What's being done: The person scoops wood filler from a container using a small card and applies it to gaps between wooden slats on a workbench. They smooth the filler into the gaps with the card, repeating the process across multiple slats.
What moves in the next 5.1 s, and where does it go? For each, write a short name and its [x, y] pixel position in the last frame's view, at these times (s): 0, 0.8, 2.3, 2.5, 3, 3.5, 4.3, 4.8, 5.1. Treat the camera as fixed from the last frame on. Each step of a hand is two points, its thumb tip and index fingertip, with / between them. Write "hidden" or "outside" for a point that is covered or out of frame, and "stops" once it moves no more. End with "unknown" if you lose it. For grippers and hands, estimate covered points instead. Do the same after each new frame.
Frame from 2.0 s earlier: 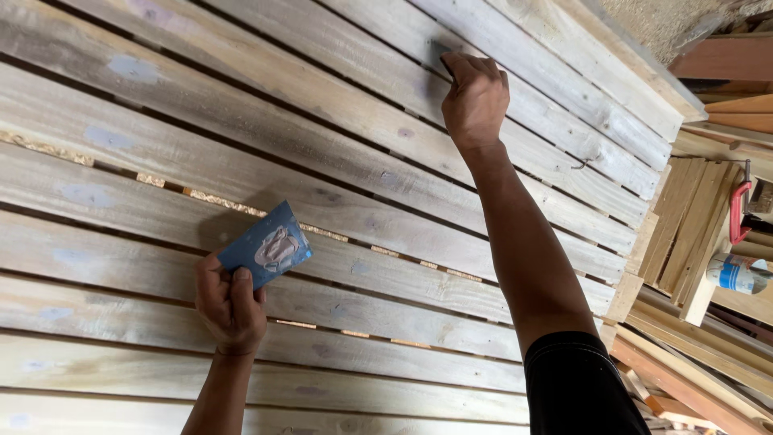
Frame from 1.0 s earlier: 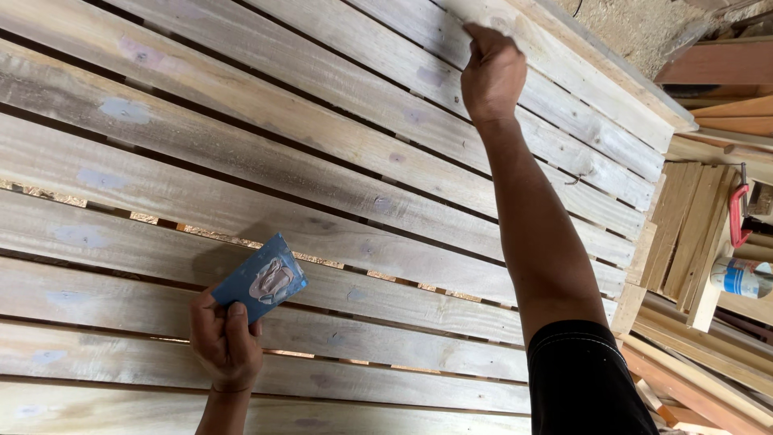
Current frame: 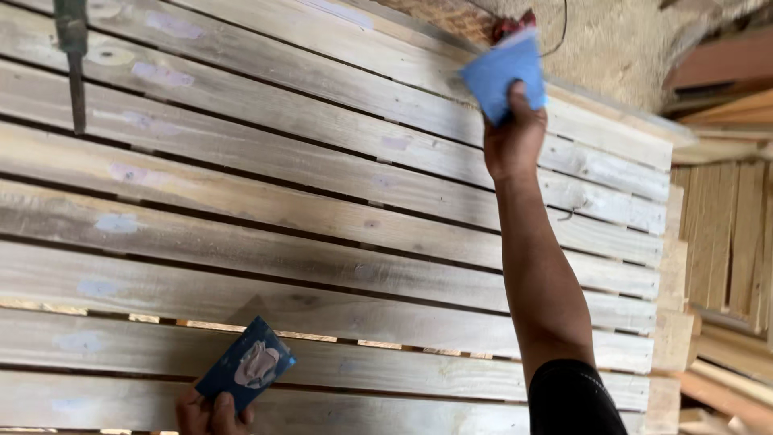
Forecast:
blue card with a blob of wood filler: [248, 365] [250, 376] [255, 376] [254, 374] [256, 373] [257, 371] [315, 397] [350, 389] [345, 376]
plain blue scraper card: [505, 76] [400, 133] [440, 101] [409, 121] [435, 84] [430, 81] [374, 421] [423, 408] [430, 390]
left hand: [222, 402]/[207, 386] [227, 406]/[213, 387] [228, 408]/[217, 391] [229, 406]/[217, 388] [231, 404]/[221, 386] [236, 402]/[225, 385] [283, 424]/[283, 400] [320, 431]/[319, 414] [318, 413]/[319, 386]
right hand: [519, 91]/[515, 76] [421, 142]/[399, 128] [449, 100]/[442, 92] [427, 125]/[405, 113] [442, 96]/[425, 81] [444, 95]/[427, 82] outside/[379, 430] outside/[413, 431] [438, 399]/[426, 381]

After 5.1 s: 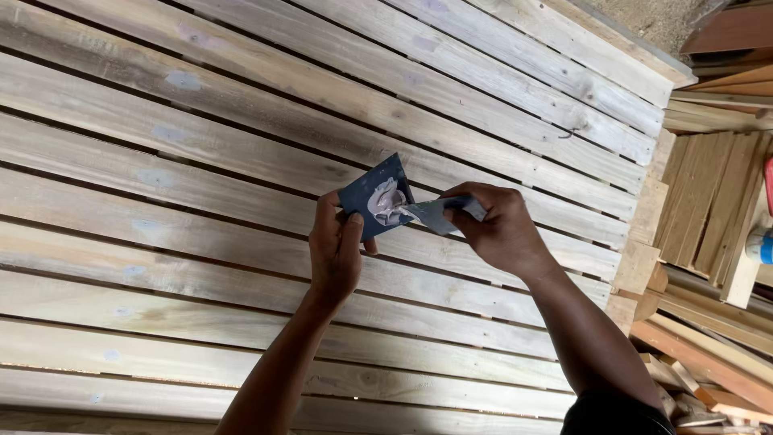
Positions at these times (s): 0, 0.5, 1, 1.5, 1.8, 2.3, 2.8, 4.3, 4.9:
blue card with a blob of wood filler: [377, 198] [385, 160] [394, 130] [369, 114] [370, 114] [368, 115] [367, 115] outside [496, 421]
plain blue scraper card: [442, 213] [448, 178] [471, 124] outside outside outside outside outside outside
left hand: [354, 222]/[355, 204] [363, 177]/[366, 161] [372, 142]/[375, 132] [349, 124]/[349, 111] [348, 127]/[351, 113] [347, 125]/[350, 113] [347, 124]/[348, 110] outside outside/[477, 423]
right hand: [448, 219]/[440, 206] [455, 168]/[448, 150] [475, 109]/[466, 96] outside outside outside outside outside outside

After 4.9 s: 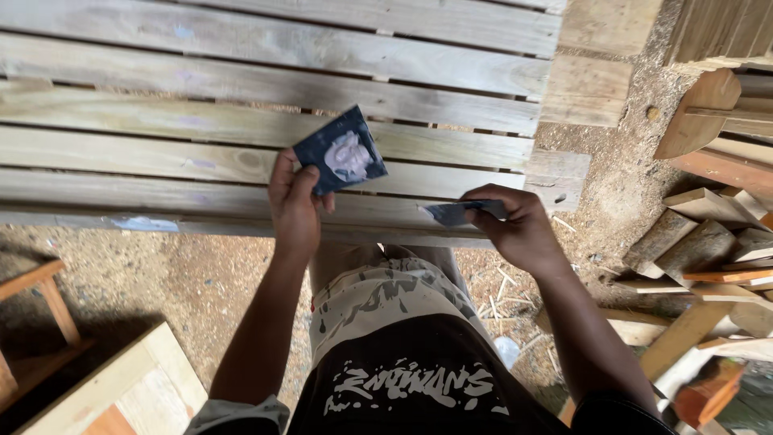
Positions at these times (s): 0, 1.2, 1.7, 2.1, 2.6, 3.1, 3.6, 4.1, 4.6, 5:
blue card with a blob of wood filler: [341, 152] [273, 142] [271, 148] [262, 142] [257, 139] [306, 146] [319, 130] [294, 114] [291, 122] [291, 124]
plain blue scraper card: [461, 211] [381, 185] [393, 146] [389, 143] [425, 142] [367, 149] [357, 160] [394, 106] [390, 109] [390, 111]
left hand: [314, 167]/[314, 153] [245, 152]/[246, 139] [244, 161]/[244, 150] [235, 153]/[236, 140] [230, 155]/[230, 143] [282, 156]/[284, 144] [298, 142]/[300, 130] [272, 131]/[271, 118] [271, 137]/[272, 123] [270, 138]/[271, 126]
right hand: [469, 214]/[462, 202] [377, 201]/[369, 190] [393, 159]/[381, 148] [386, 157]/[376, 144] [435, 161]/[429, 152] [382, 164]/[365, 153] [364, 170]/[351, 165] [407, 113]/[395, 107] [387, 127]/[376, 115] [386, 122]/[374, 114]

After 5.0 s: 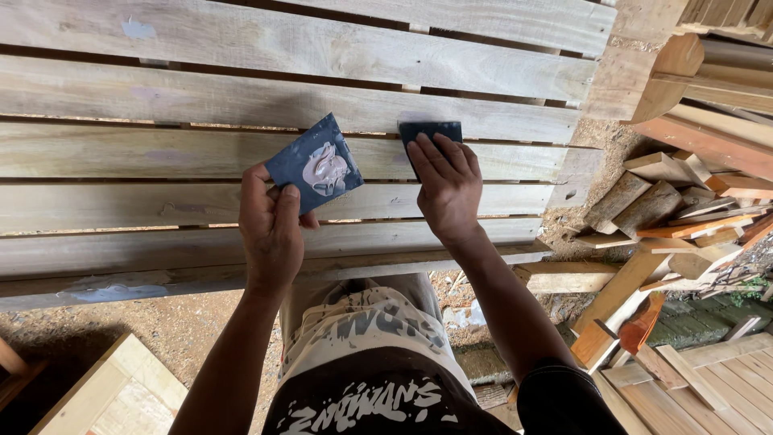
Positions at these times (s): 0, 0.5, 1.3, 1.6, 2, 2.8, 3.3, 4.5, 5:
blue card with a blob of wood filler: [315, 166] [373, 211] [446, 301] [418, 300] [426, 311] [256, 103] [282, 8] outside outside
plain blue scraper card: [430, 137] [510, 226] [542, 242] [611, 264] [575, 270] [504, 142] [447, 69] [456, 4] outside
left hand: [290, 187]/[288, 170] [337, 243]/[335, 219] [393, 326]/[396, 295] [367, 319]/[372, 286] [378, 328]/[380, 291] [221, 124]/[215, 102] [250, 27]/[246, 5] stops
right hand: [425, 149]/[410, 140] [521, 254]/[526, 228] [568, 283]/[546, 271] [646, 261]/[657, 242] [605, 257]/[588, 241] [524, 152]/[512, 128] [446, 92]/[427, 83] [456, 30]/[432, 19] [456, 27]/[431, 16]

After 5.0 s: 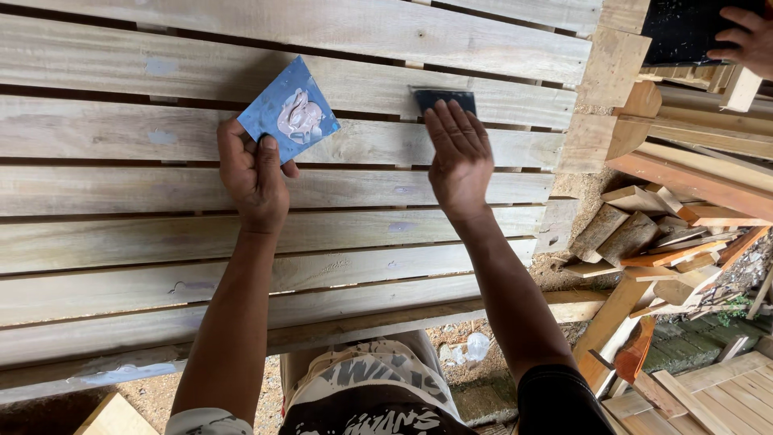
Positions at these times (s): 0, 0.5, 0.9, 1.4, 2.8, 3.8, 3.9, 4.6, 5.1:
blue card with a blob of wood filler: [290, 112] [288, 113] [290, 112] [290, 113] [334, 162] [433, 154] [454, 162] [454, 157] [420, 153]
plain blue scraper card: [444, 103] [462, 75] [436, 103] [451, 41] [424, 154] [564, 95] [552, 86] [523, 155] [584, 101]
left hand: [268, 136]/[259, 123] [270, 139]/[261, 125] [268, 137]/[259, 123] [269, 139]/[258, 124] [311, 198]/[303, 173] [388, 166]/[391, 140] [409, 176]/[410, 151] [406, 177]/[404, 139] [373, 179]/[368, 131]
right hand: [445, 126]/[423, 117] [472, 104]/[448, 89] [445, 120]/[419, 114] [453, 59]/[430, 51] [451, 192]/[441, 169] [581, 85]/[585, 16] [560, 71]/[567, 4] [524, 144]/[529, 86] [613, 83]/[616, 58]

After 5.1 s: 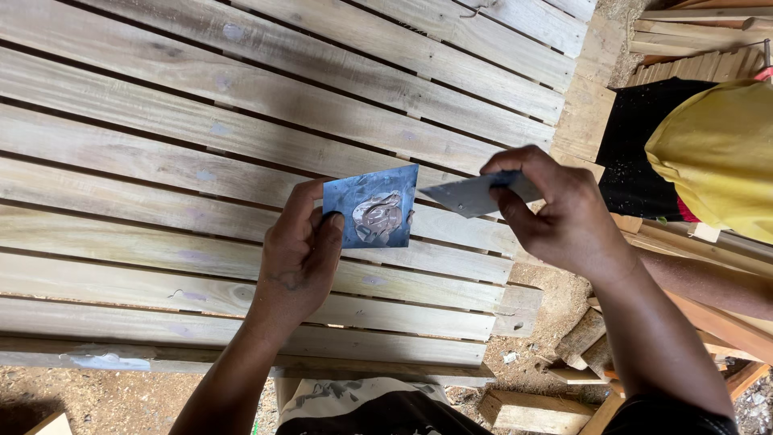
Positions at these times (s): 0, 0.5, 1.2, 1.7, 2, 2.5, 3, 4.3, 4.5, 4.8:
blue card with a blob of wood filler: [371, 208] [373, 204] [319, 135] stops
plain blue scraper card: [476, 195] [461, 194] [473, 146] [445, 101] [440, 106] [438, 101] [453, 60] [464, 26] stops
left hand: [338, 219]/[339, 189] [343, 211]/[346, 179] [298, 146]/[296, 133] [298, 153]/[295, 140] stops
right hand: [495, 188]/[489, 173] [475, 184]/[462, 170] [487, 147]/[486, 131] [447, 120]/[437, 108] [432, 120]/[424, 114] [435, 115]/[422, 110] [461, 83]/[445, 67] [473, 45]/[455, 27] [455, 43]/[441, 31] [464, 46]/[449, 27]

